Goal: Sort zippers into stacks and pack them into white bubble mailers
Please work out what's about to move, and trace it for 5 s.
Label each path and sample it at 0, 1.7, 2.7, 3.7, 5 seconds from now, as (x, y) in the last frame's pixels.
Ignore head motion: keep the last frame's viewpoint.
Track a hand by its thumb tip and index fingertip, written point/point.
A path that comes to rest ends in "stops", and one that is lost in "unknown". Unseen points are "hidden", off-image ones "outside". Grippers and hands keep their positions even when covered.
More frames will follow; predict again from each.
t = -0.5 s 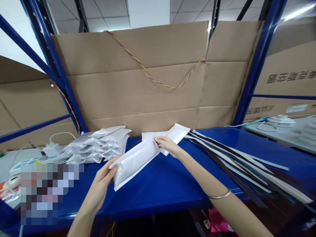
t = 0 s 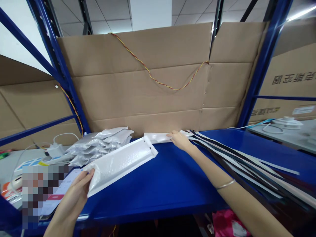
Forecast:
white bubble mailer: (121, 165) (130, 165) (133, 164) (135, 162) (162, 134)
bundle of dark zippers: hidden hidden (166, 152) (176, 171) (166, 164)
left hand: (99, 173)/(97, 168) (108, 167)/(109, 160) (109, 167)/(110, 162) (109, 169)/(110, 162) (146, 182)/(149, 172)
right hand: (173, 139)/(167, 136) (150, 161)/(146, 155) (161, 157)/(157, 150) (184, 160)/(180, 140) (176, 183)/(173, 176)

